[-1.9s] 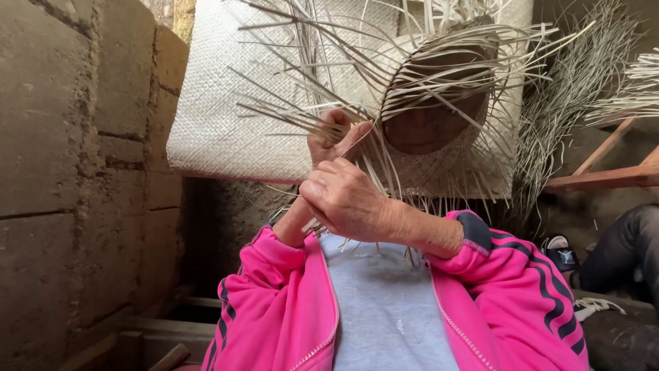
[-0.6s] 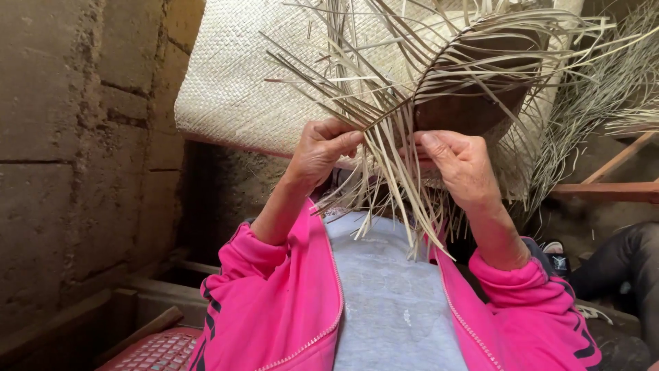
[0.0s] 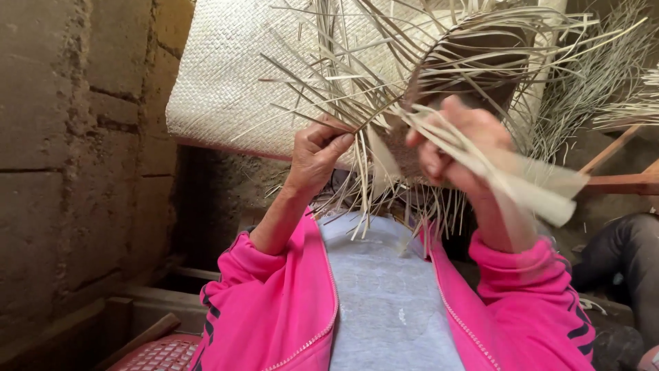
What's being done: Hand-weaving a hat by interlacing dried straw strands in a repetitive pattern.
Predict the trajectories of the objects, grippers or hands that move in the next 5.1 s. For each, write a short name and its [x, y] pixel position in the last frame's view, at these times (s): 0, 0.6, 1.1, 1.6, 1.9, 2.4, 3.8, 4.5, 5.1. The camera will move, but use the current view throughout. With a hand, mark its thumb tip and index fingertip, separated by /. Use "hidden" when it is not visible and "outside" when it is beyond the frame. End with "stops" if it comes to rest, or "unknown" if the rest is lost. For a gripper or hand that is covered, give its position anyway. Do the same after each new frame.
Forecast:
left hand: [354, 134]/[355, 128] [357, 134]/[357, 125] [350, 134]/[349, 130] [369, 118]/[357, 116] [362, 116]/[350, 130] [360, 128]/[360, 117] [352, 129]/[353, 126] stops
right hand: [444, 94]/[410, 134] [364, 147]/[371, 108] [328, 145]/[343, 132] [338, 135]/[340, 125] [335, 131]/[327, 128] [343, 139]/[344, 125] [359, 144]/[355, 136] [352, 147]/[350, 135] [357, 146]/[356, 139]

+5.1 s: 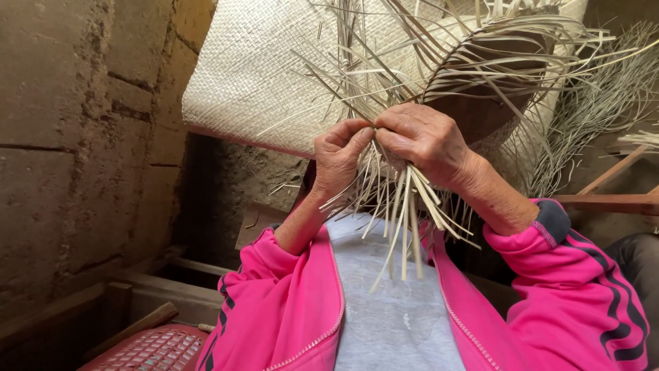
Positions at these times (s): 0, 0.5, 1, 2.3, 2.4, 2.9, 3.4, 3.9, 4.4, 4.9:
left hand: [372, 128]/[371, 120] [376, 127]/[379, 124] [371, 126]/[375, 125] [372, 127]/[376, 124] [373, 128]/[376, 125] [370, 127]/[372, 125] [373, 124]/[377, 122] [375, 126]/[375, 129] [380, 123]/[382, 124] [386, 127]/[382, 120]
right hand: [376, 142]/[375, 135] [355, 117]/[365, 108] [376, 135]/[378, 129] [379, 134]/[377, 129] [385, 130]/[381, 126] [387, 139]/[385, 135] [382, 119]/[377, 114] [352, 112]/[378, 111] [378, 130]/[387, 125] [394, 121]/[395, 124]

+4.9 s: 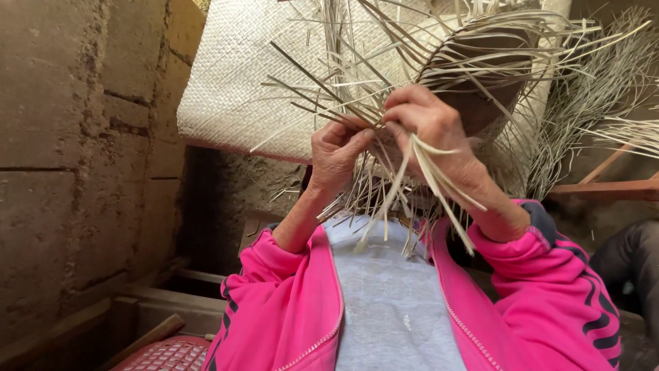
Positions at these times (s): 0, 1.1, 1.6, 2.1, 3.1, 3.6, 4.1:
left hand: [376, 129]/[372, 122] [378, 132]/[372, 124] [381, 125]/[381, 124] [381, 126]/[379, 129] [379, 120]/[381, 118] [382, 118]/[383, 116] [383, 118]/[387, 116]
right hand: [384, 123]/[386, 125] [355, 123]/[373, 116] [382, 138]/[376, 126] [358, 124]/[363, 116] [383, 131]/[379, 123] [365, 122]/[379, 106] [386, 129]/[382, 118]

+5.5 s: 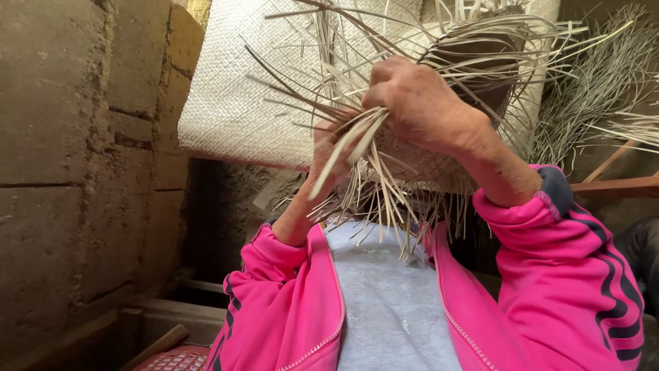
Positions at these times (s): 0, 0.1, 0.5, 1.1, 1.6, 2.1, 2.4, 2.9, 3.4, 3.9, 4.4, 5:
left hand: [354, 129]/[358, 113] [364, 127]/[364, 119] [372, 119]/[375, 124] [376, 121]/[375, 113] [378, 125]/[379, 116] [375, 121]/[378, 114] [374, 122]/[376, 111] [374, 113]/[377, 119] [384, 117]/[380, 112] [379, 122]/[380, 113] [387, 111]/[389, 108] [386, 119]/[389, 107]
right hand: [368, 109]/[371, 110] [376, 107]/[364, 109] [363, 107]/[371, 100] [369, 123]/[381, 121] [390, 87]/[394, 95] [354, 103]/[367, 104] [373, 110]/[381, 104] [390, 135]/[390, 141] [371, 121]/[377, 119] [378, 107]/[376, 107] [386, 118]/[385, 119] [371, 99]/[371, 90]

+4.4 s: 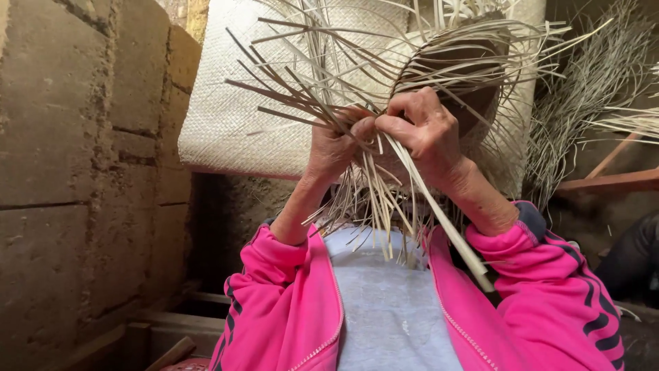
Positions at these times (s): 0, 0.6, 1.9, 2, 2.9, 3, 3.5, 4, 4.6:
right hand: [373, 125]/[373, 126] [358, 108]/[358, 100] [380, 114]/[378, 118] [378, 114]/[377, 123] [386, 101]/[389, 101] [382, 101]/[381, 101] [372, 111]/[382, 106] [377, 113]/[386, 112] [376, 76]/[392, 87]

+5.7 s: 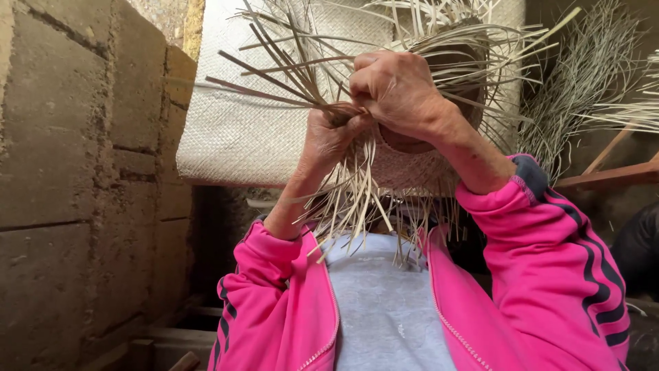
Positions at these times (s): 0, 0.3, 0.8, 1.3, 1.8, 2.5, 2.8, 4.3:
left hand: [372, 118]/[367, 121] [371, 116]/[361, 132] [377, 118]/[370, 114] [387, 122]/[379, 115] [368, 115]/[363, 120] [363, 118]/[357, 112] [369, 115]/[367, 110] [378, 106]/[373, 121]
right hand: [355, 96]/[362, 103] [389, 151]/[393, 159] [398, 112]/[391, 109] [381, 110]/[368, 104] [335, 170]/[320, 146] [364, 130]/[356, 104] [363, 128]/[363, 126] [367, 120]/[364, 119]

